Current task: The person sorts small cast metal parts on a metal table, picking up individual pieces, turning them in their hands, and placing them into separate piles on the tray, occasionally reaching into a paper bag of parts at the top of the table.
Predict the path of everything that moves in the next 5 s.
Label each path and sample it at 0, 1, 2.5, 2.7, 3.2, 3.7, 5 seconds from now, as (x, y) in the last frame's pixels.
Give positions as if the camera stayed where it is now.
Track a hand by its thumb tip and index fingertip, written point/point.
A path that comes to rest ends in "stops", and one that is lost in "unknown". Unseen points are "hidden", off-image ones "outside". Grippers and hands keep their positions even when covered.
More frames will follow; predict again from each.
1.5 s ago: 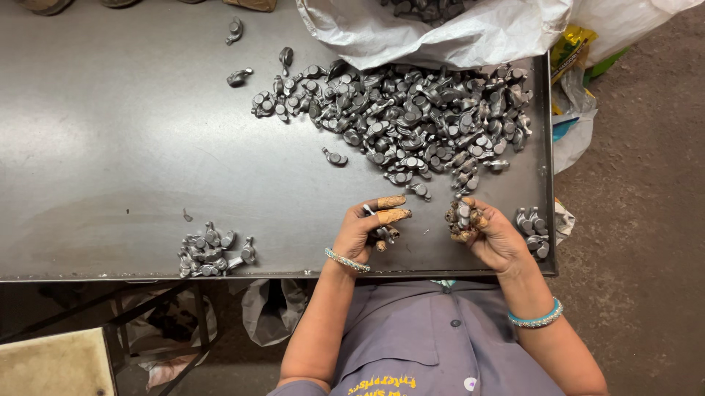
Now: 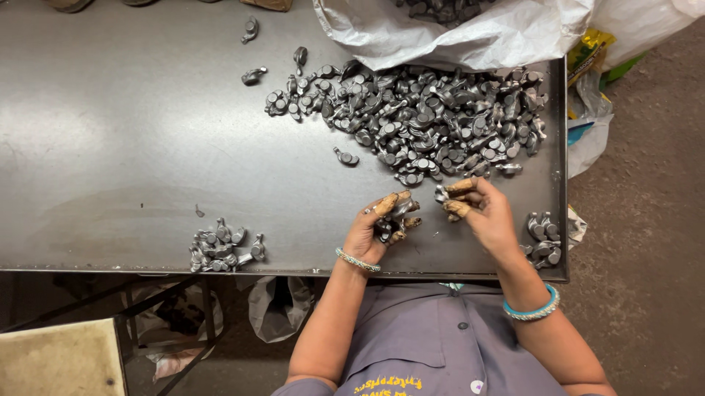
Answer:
left hand: (389, 201)/(405, 195) (443, 115)/(433, 72) (395, 199)/(403, 202) (400, 201)/(407, 204) (421, 204)/(432, 204) (383, 224)/(375, 220) (388, 204)/(383, 179)
right hand: (453, 203)/(451, 188) (426, 177)/(418, 159) (436, 222)/(449, 203) (464, 215)/(467, 197) (465, 214)/(453, 202) (404, 238)/(397, 226) (477, 218)/(472, 201)

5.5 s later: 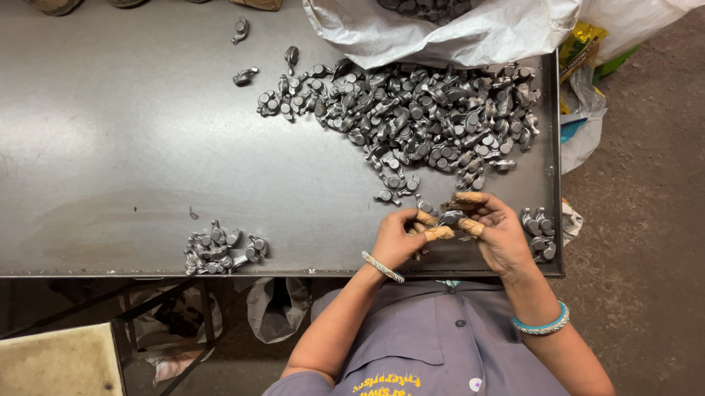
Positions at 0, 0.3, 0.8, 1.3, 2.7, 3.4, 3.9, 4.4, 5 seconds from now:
small cast metal rocker arm: (449, 219) (373, 236) (327, 245) (277, 255) (277, 255) (277, 255) (277, 255) hidden hidden
small cast metal rocker arm: (424, 205) (424, 205) (447, 206) (430, 218) hidden hidden hidden hidden hidden
small cast metal rocker arm: hidden hidden hidden hidden (463, 204) (451, 213) (435, 228) hidden hidden
small cast metal rocker arm: hidden hidden hidden hidden hidden hidden (426, 201) (425, 199) (451, 208)
left hand: (439, 233)/(433, 226) (371, 240)/(361, 237) (285, 229)/(262, 223) (403, 201)/(422, 210) (417, 215)/(409, 193) (431, 215)/(431, 202) (423, 222)/(419, 223) (284, 243)/(267, 248) (416, 214)/(411, 184)
right hand: (464, 223)/(463, 197) (432, 226)/(439, 195) (460, 207)/(451, 195) (448, 216)/(436, 206) (475, 208)/(459, 192) (469, 212)/(450, 205) (446, 224)/(438, 220) (427, 210)/(434, 193) (472, 208)/(454, 206)

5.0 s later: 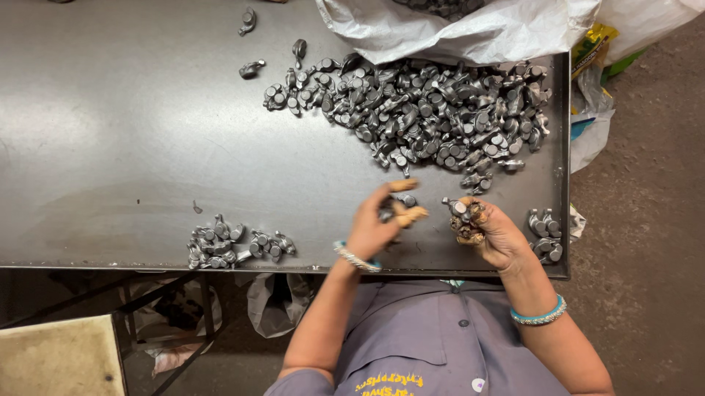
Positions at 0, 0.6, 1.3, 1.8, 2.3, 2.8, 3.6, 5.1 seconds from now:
handful of cast metal parts: hidden (380, 219) (389, 202) (408, 218) (414, 230) hidden hidden hidden
left hand: (422, 212)/(416, 182) (380, 189)/(390, 187) (382, 178)/(399, 175) (432, 219)/(428, 215) (417, 198)/(432, 211) (378, 157)/(369, 141) (425, 213)/(428, 207) (355, 233)/(355, 246)
right hand: (478, 207)/(459, 205) (450, 211)/(443, 205) (440, 206)/(439, 191) (457, 211)/(458, 192) (444, 224)/(445, 203) (414, 167)/(420, 138) (472, 215)/(473, 194) (424, 201)/(424, 183)

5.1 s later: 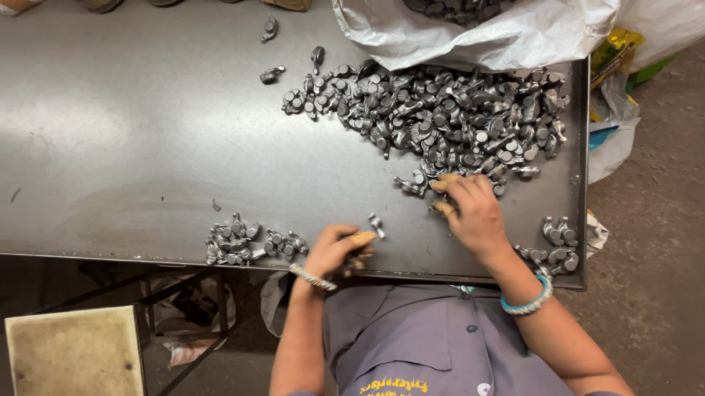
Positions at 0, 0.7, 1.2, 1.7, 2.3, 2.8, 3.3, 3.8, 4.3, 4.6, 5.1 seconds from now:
small cast metal rocker arm: hidden (426, 211) (474, 211) (463, 222) hidden hidden hidden hidden hidden hidden hidden
handful of cast metal parts: hidden hidden hidden (433, 241) (396, 211) (432, 225) (426, 225) hidden hidden hidden hidden
small cast metal rocker arm: hidden hidden hidden hidden (448, 203) (481, 216) hidden hidden hidden hidden hidden
left hand: (367, 236)/(367, 248) (348, 236)/(340, 230) (327, 228)/(317, 227) (435, 208)/(454, 210) (418, 201)/(403, 172) (455, 233)/(454, 216) (436, 198)/(442, 202) (378, 30)/(364, 29) (319, 22)/outside (354, 80)/(350, 59) (408, 135)/(401, 121)
right hand: (437, 206)/(437, 187) (438, 223)/(431, 208) (490, 216)/(474, 203) (479, 218)/(466, 210) (453, 215)/(455, 196) (493, 218)/(477, 203) (461, 213)/(466, 197) (425, 216)/(414, 191) (422, 221)/(409, 197) (421, 220)/(410, 202) (460, 215)/(456, 202)

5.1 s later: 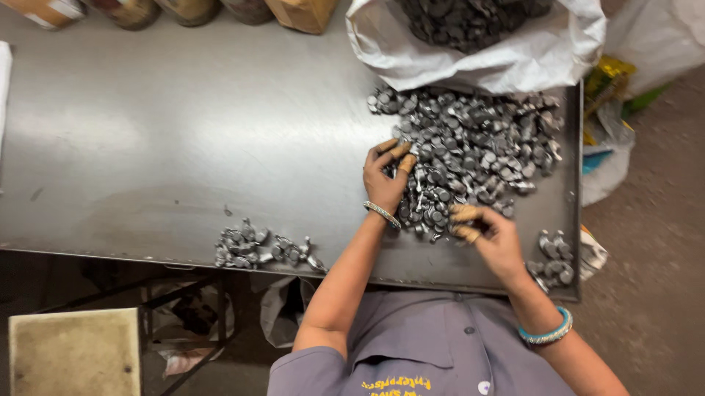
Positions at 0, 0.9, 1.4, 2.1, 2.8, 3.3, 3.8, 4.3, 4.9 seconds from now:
small cast metal rocker arm: hidden (467, 230) (448, 232) hidden hidden hidden hidden hidden hidden
handful of cast metal parts: hidden hidden hidden hidden hidden hidden hidden (439, 253) (403, 243)
left hand: (412, 150)/(406, 137) (451, 226)/(454, 230) (432, 214)/(443, 216) (436, 250)/(408, 204) (425, 224)/(415, 194) (365, 269)/(356, 255) (362, 248)/(350, 234) (437, 217)/(459, 236) (410, 213)/(421, 221)
right hand: (461, 229)/(456, 216) (484, 231)/(477, 227) (473, 236)/(476, 222) (474, 250)/(492, 234) (439, 272)/(448, 258) (450, 219)/(455, 195) (503, 226)/(485, 213) (482, 249)/(473, 227) (456, 259)/(464, 237)

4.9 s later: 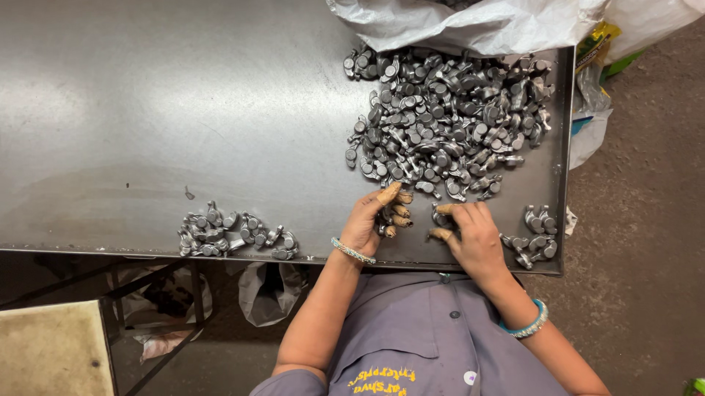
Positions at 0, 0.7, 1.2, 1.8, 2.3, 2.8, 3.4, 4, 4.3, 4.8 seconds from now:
handful of cast metal parts: (384, 220) (412, 229) (392, 221) (401, 226) (415, 226) (410, 226) (414, 229) (412, 229) (416, 229) (418, 226)
small cast metal rocker arm: hidden hidden (446, 209) (468, 207) hidden hidden hidden hidden hidden hidden
left hand: (391, 189)/(402, 197) (417, 196)/(439, 206) (387, 189)/(402, 201) (398, 196)/(412, 200) (415, 197)/(428, 203) (412, 200)/(421, 207) (414, 199)/(430, 212) (412, 200)/(426, 212) (419, 200)/(437, 205) (411, 202)/(427, 208)
right hand: (439, 234)/(447, 212) (475, 208)/(466, 202) (446, 227)/(456, 204) (481, 198)/(465, 194) (435, 169)/(434, 148) (475, 178)/(476, 164) (437, 179)/(445, 149) (478, 191)/(487, 175) (478, 199)/(476, 182) (448, 157)/(458, 140)

